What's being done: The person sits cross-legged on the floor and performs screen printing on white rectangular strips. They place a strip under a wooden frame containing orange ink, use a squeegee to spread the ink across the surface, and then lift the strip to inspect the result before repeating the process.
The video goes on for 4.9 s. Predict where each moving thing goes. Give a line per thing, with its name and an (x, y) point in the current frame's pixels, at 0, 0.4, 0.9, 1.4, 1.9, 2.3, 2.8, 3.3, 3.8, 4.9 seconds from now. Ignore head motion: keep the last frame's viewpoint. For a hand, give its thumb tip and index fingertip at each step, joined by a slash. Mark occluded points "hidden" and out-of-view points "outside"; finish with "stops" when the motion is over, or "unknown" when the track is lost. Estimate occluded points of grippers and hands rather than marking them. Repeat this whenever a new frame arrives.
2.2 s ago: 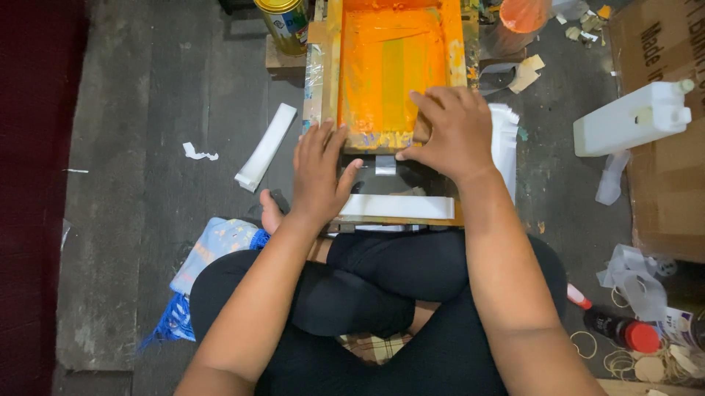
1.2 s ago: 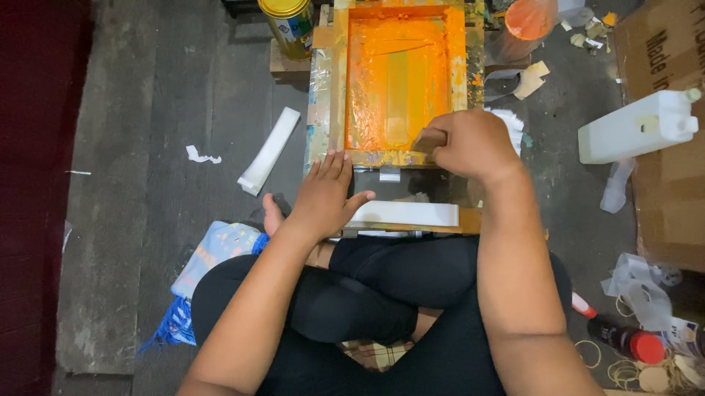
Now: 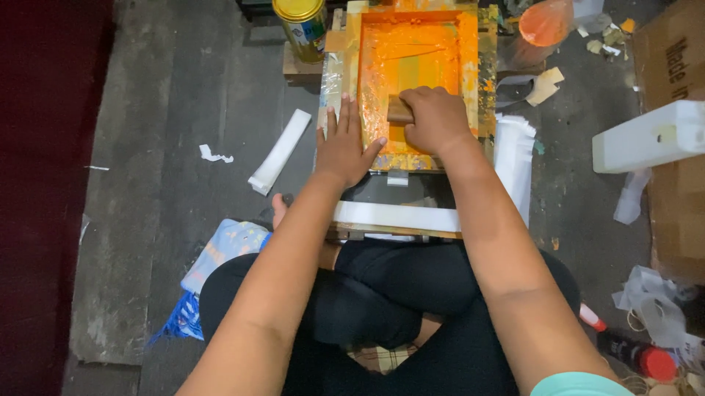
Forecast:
small wooden squeegee: (410, 110) (411, 109) (413, 117) (413, 146) (419, 111) (418, 92) (415, 120) (412, 125) (412, 101) (418, 94)
left hand: (386, 137)/(354, 101) (386, 137)/(355, 104) (390, 149)/(355, 109) (388, 185)/(354, 143) (379, 169)/(352, 136) (382, 142)/(354, 109) (384, 175)/(352, 138) (381, 169)/(352, 138) (384, 144)/(354, 114) (384, 164)/(355, 136)
right hand: (412, 126)/(403, 99) (415, 124)/(402, 96) (428, 130)/(406, 103) (427, 154)/(407, 149) (434, 118)/(429, 124) (431, 104)/(414, 91) (428, 129)/(410, 111) (430, 132)/(405, 121) (420, 113)/(410, 91) (429, 101)/(412, 87)

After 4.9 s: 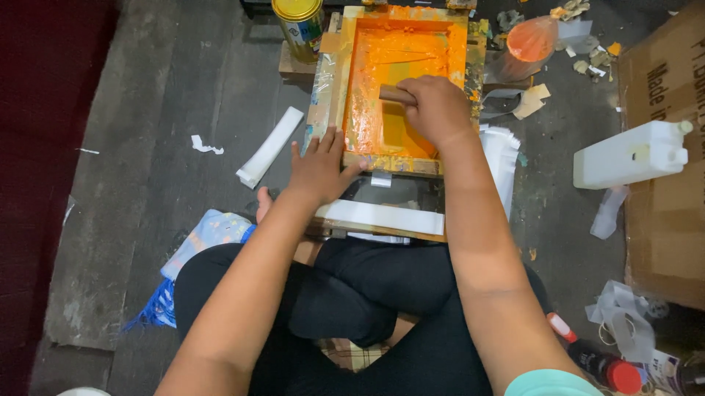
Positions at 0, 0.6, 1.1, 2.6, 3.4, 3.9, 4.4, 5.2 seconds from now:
small wooden squeegee: (403, 97) (397, 123) (392, 138) (401, 99) (390, 143) (405, 98) (404, 112) (398, 113)
left hand: (366, 161)/(341, 134) (368, 176)/(340, 142) (362, 181)/(336, 149) (368, 162)/(340, 131) (365, 209)/(335, 172) (372, 174)/(342, 134) (368, 164)/(340, 126) (367, 174)/(338, 136)
right hand: (413, 104)/(398, 89) (406, 135)/(399, 114) (398, 139)/(401, 146) (411, 106)/(413, 115) (396, 152)/(384, 143) (414, 106)/(411, 112) (407, 121)/(396, 102) (408, 120)/(402, 125)

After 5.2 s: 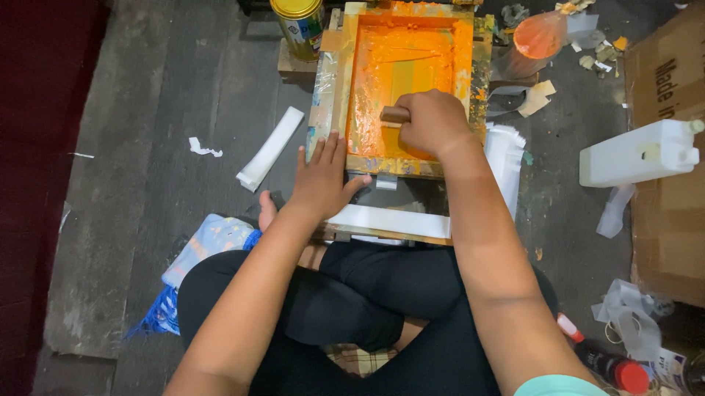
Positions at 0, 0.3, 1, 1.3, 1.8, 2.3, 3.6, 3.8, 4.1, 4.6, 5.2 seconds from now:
small wooden squeegee: (403, 117) (408, 106) (401, 142) (400, 138) (407, 105) (404, 126) (428, 164) (428, 164) (425, 165) (421, 162) (435, 135)
left hand: (372, 179)/(341, 140) (374, 161)/(344, 121) (379, 198)/(342, 150) (377, 194)/(343, 153) (374, 158)/(345, 120) (375, 162)/(345, 124) (357, 195)/(342, 161) (356, 193)/(344, 160) (355, 191)/(343, 160) (351, 190)/(339, 155) (338, 180)/(334, 175)
right hand: (414, 124)/(407, 128) (416, 115)/(405, 100) (409, 150)/(394, 133) (415, 141)/(406, 145) (413, 113)/(403, 91) (405, 138)/(394, 112) (422, 191)/(418, 149) (417, 190)/(415, 138) (412, 193)/(404, 133) (409, 180)/(397, 137) (412, 161)/(409, 139)

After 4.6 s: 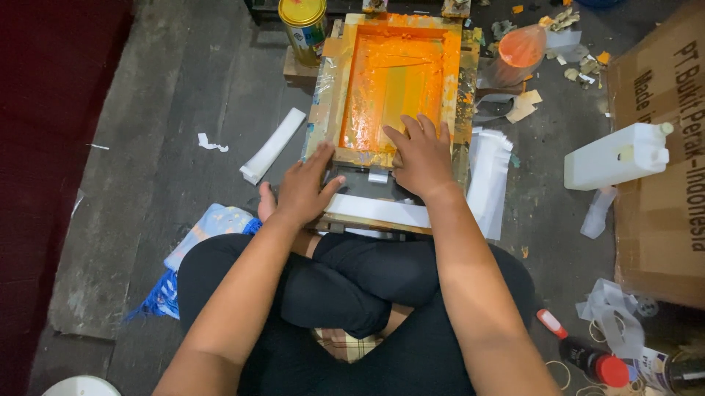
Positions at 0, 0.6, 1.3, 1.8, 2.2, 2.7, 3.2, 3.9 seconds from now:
wooden screen printing frame with orange ink: (397, 91) (395, 79) (394, 63) (395, 63) (395, 78) (394, 90) stops
small wooden squeegee: (410, 157) (420, 130) (436, 94) (436, 98) (423, 132) (422, 149) stops
translucent white strip: (378, 176) (378, 176) (384, 147) (378, 149) (331, 174) (339, 175) (365, 182) (342, 213)
left hand: (342, 177)/(333, 146) (331, 169)/(328, 164) (380, 179)/(384, 168) (358, 184)/(363, 172) (280, 169)/(290, 163) (293, 160)/(298, 156) (322, 170)/(324, 163) (300, 210)/(301, 196)
right hand: (398, 173)/(388, 132) (399, 152)/(395, 130) (402, 123)/(417, 99) (401, 127)/(416, 103) (400, 149)/(405, 117) (371, 180)/(353, 129) (331, 181)/(328, 145) (379, 216)/(377, 195)

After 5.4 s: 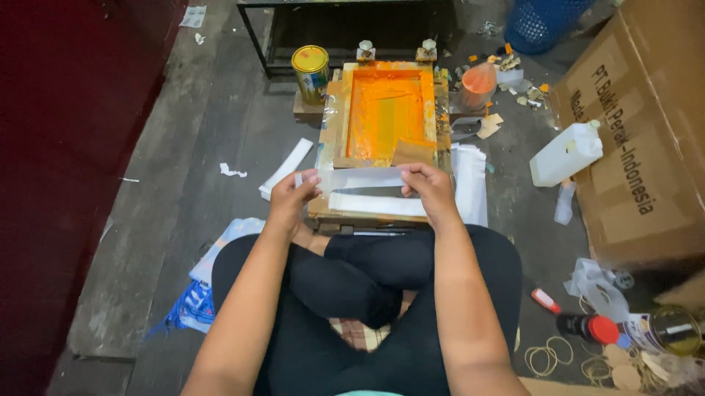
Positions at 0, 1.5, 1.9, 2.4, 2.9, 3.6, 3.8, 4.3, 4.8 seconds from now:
translucent white strip: (355, 178) (354, 161) (362, 157) (359, 160) (370, 160) (397, 178) (397, 176) (377, 172) (363, 163)
left hand: (315, 178)/(312, 171) (324, 160)/(322, 154) (313, 155)/(312, 151) (311, 160)/(311, 157) (320, 159)/(323, 151) (350, 178)/(347, 170) (353, 178)/(347, 170) (334, 168)/(325, 156) (318, 162)/(309, 151)
right hand: (403, 173)/(401, 167) (402, 168)/(403, 162) (405, 166)/(404, 160) (417, 164)/(410, 159) (407, 164)/(414, 160) (373, 172)/(370, 162) (362, 172)/(356, 165) (376, 168)/(372, 163) (398, 161)/(397, 155)

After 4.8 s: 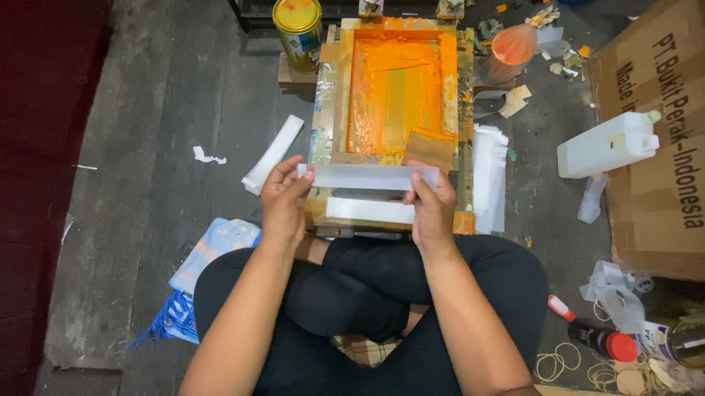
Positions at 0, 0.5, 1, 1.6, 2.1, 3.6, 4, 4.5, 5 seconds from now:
translucent white strip: (369, 176) (352, 173) (328, 187) (314, 197) (323, 192) (362, 182) (371, 181) (386, 180) (387, 181)
left hand: (312, 175)/(300, 159) (295, 164)/(297, 149) (348, 187)/(348, 163) (358, 193)/(363, 177) (352, 188)/(355, 172) (341, 183)/(344, 165) (338, 180)/(341, 165) (334, 178)/(338, 164) (330, 178)/(330, 169)
right hand: (414, 174)/(412, 162) (419, 174)/(413, 163) (393, 186)/(390, 174) (378, 193)/(374, 181) (385, 189)/(381, 179) (429, 176)/(427, 165) (440, 176)/(437, 165) (456, 176)/(451, 169) (459, 177)/(456, 171)

